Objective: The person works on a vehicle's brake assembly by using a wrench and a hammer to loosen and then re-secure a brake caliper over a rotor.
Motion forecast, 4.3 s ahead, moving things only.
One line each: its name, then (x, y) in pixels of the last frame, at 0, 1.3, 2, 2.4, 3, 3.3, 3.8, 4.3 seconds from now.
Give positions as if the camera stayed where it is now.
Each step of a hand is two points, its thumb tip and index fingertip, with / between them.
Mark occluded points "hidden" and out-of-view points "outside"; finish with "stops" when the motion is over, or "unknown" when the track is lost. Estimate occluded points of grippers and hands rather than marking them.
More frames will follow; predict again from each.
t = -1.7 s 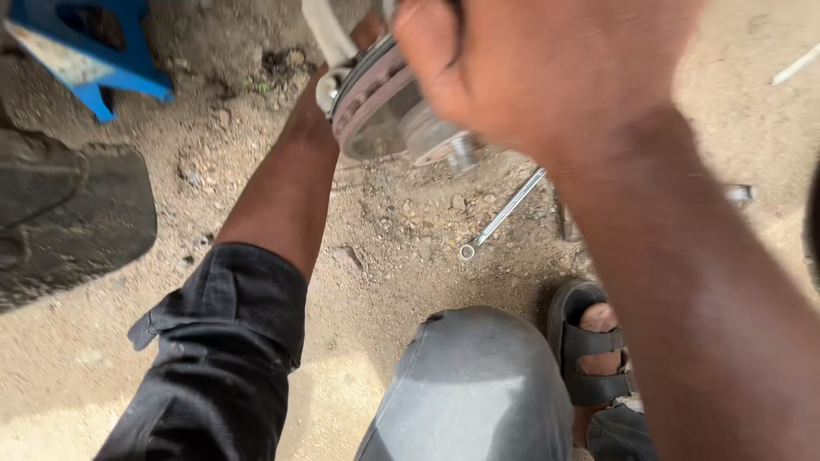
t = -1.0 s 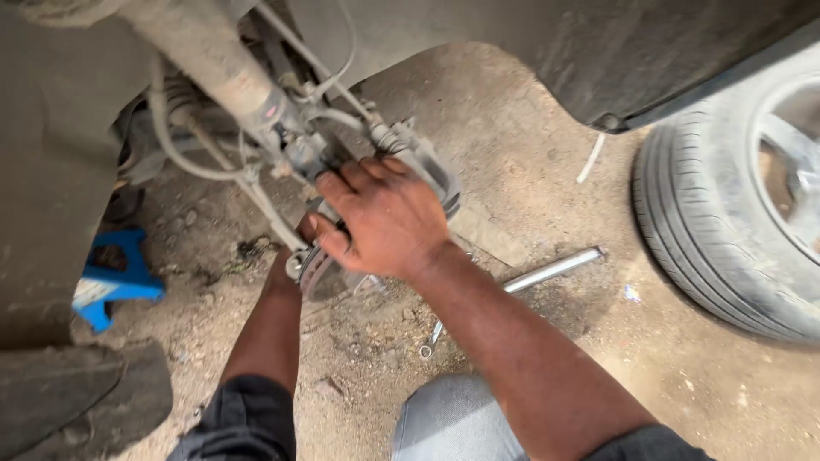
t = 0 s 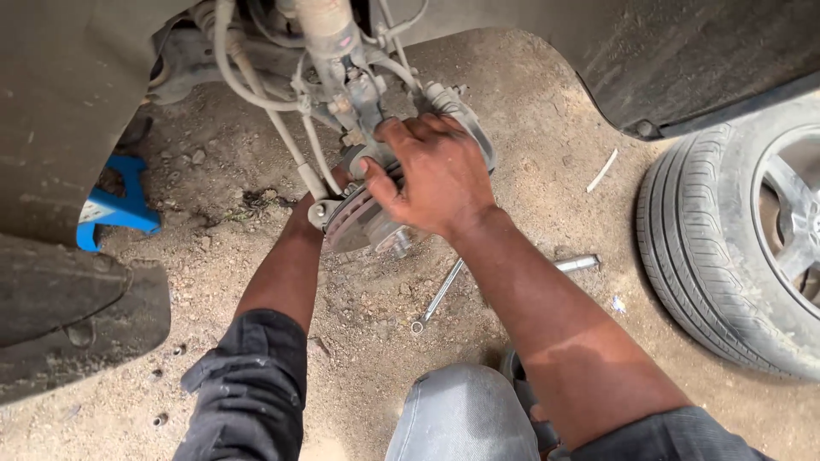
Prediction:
silver ring wrench: (443, 289) (460, 282) (352, 289) (286, 249) (311, 172) (320, 171) (315, 178) (312, 170)
brake rotor and caliper assembly: (388, 205) (401, 205) (401, 205) (401, 205) (405, 198) (407, 190) stops
left hand: (353, 152)/(369, 144) (345, 167)/(369, 161) (337, 265)/(358, 259) (332, 220)/(338, 207) (361, 162)/(371, 157) (362, 165)/(373, 158) (370, 188)/(386, 178) (355, 182)/(373, 169)
right hand: (372, 161)/(392, 138) (458, 307)/(445, 294) (354, 289)/(351, 279) (370, 267)/(364, 233) (398, 158)/(419, 143) stops

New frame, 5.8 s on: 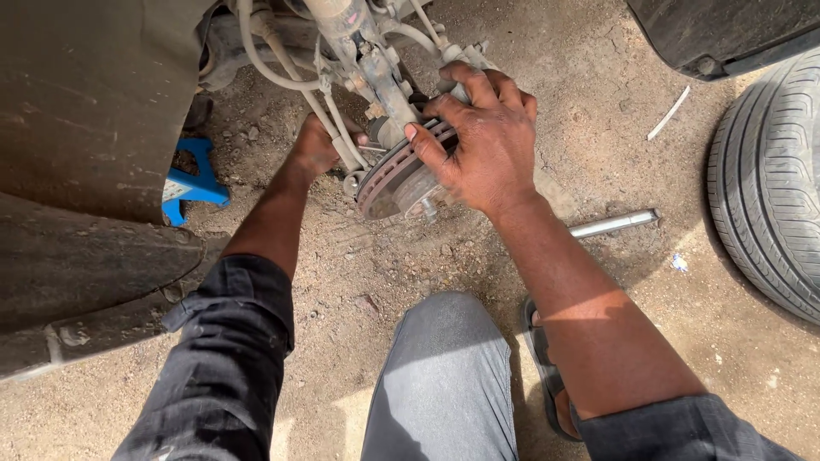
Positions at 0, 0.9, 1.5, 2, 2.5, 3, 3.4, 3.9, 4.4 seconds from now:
left hand: (352, 117)/(357, 124) (346, 160)/(351, 164) (348, 189)/(361, 178) (352, 133)/(352, 127) (361, 144)/(360, 143) (346, 192)/(353, 187) (357, 143)/(358, 146) (349, 202)/(359, 187) (346, 162)/(361, 155)

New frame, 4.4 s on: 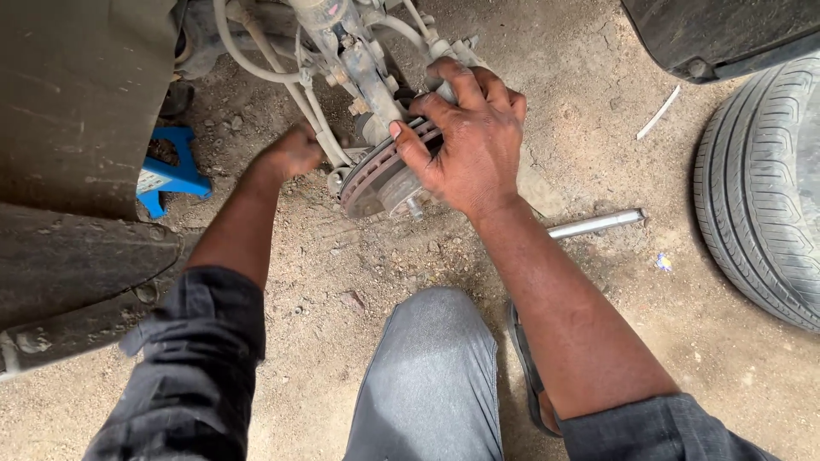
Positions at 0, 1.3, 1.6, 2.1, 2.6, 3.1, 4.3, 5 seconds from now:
silver ring wrench: hidden hidden (333, 140) (330, 145) (327, 151) (324, 157) (329, 178) hidden
left hand: (333, 155)/(349, 148) (349, 130)/(348, 131) (340, 133)/(339, 134) (346, 129)/(350, 133) (339, 135)/(341, 138) (337, 147)/(327, 164) (336, 167)/(343, 167) (340, 124)/(337, 122)

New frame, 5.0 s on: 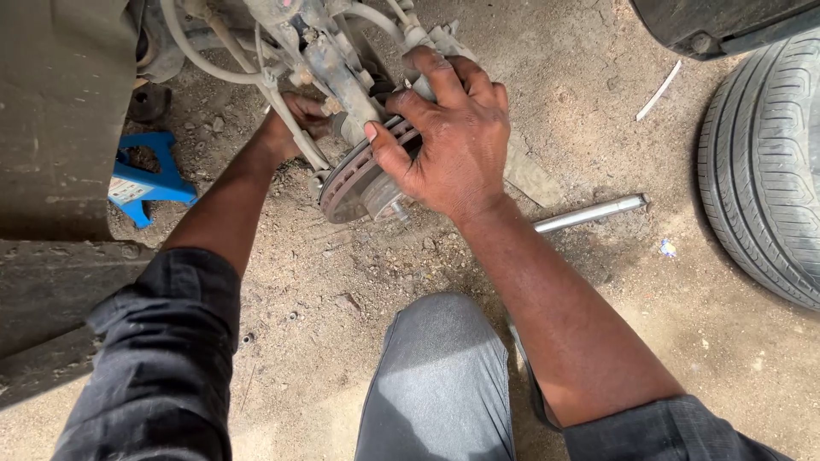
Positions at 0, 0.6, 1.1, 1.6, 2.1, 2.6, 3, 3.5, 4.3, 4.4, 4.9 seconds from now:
silver ring wrench: hidden hidden hidden hidden hidden hidden (313, 212) (326, 140) (312, 193) (309, 185) (319, 156)
left hand: (326, 116)/(322, 114) (328, 159)/(333, 159) (324, 153)/(334, 155) (336, 147)/(337, 148) (341, 143)/(336, 150) (334, 151)/(331, 156) (324, 192)/(335, 189) (324, 133)/(329, 131) (317, 180)/(328, 172) (318, 175)/(328, 170) (317, 165)/(325, 162)

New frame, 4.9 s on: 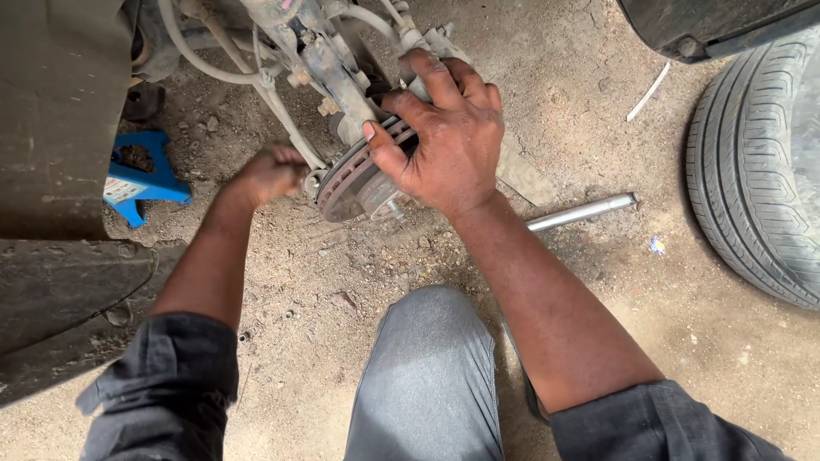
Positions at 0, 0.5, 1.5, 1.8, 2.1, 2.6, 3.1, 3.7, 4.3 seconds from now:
silver ring wrench: (308, 160) (315, 136) (320, 142) (322, 144) (318, 147) (309, 154) (317, 139) (294, 191) (301, 125)
left hand: (308, 171)/(316, 167) (318, 119)/(320, 124) (305, 170)/(315, 163) (318, 139)/(323, 136) (305, 187)/(316, 183) (301, 154)/(302, 160) (325, 141)/(299, 140) (280, 187)/(281, 185) (290, 122)/(286, 93)

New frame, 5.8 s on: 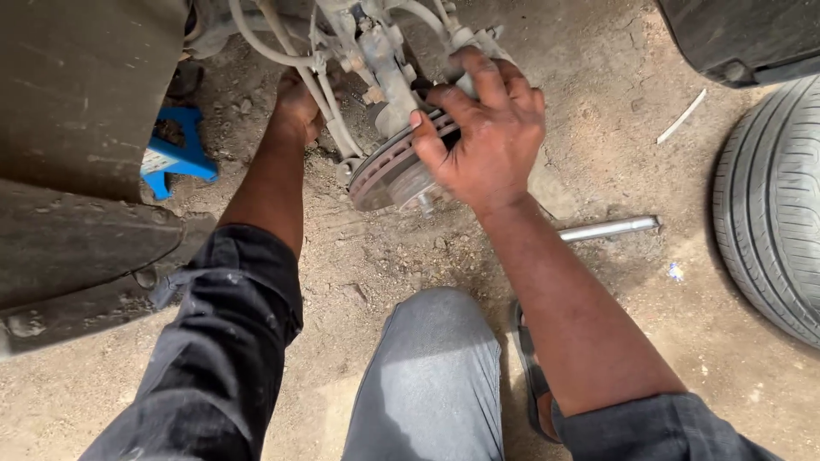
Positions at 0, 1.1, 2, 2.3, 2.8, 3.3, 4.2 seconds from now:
silver ring wrench: (348, 113) (343, 214) (371, 247) stops
brake rotor and caliper assembly: (409, 160) (415, 162) (416, 178) (413, 181) (412, 180) (408, 180) (387, 188)
left hand: (325, 60)/(326, 64) (323, 233)/(332, 226) (361, 134)/(346, 121) (351, 128)/(338, 119) (350, 129)/(341, 124) (362, 174)/(362, 170) (293, 177)/(295, 174)
right hand: (422, 114)/(439, 94) (423, 115)/(440, 98) (428, 126)/(446, 105) (426, 132)/(448, 106) (425, 129)/(441, 105) (422, 131)/(442, 108) (399, 136)/(427, 126)

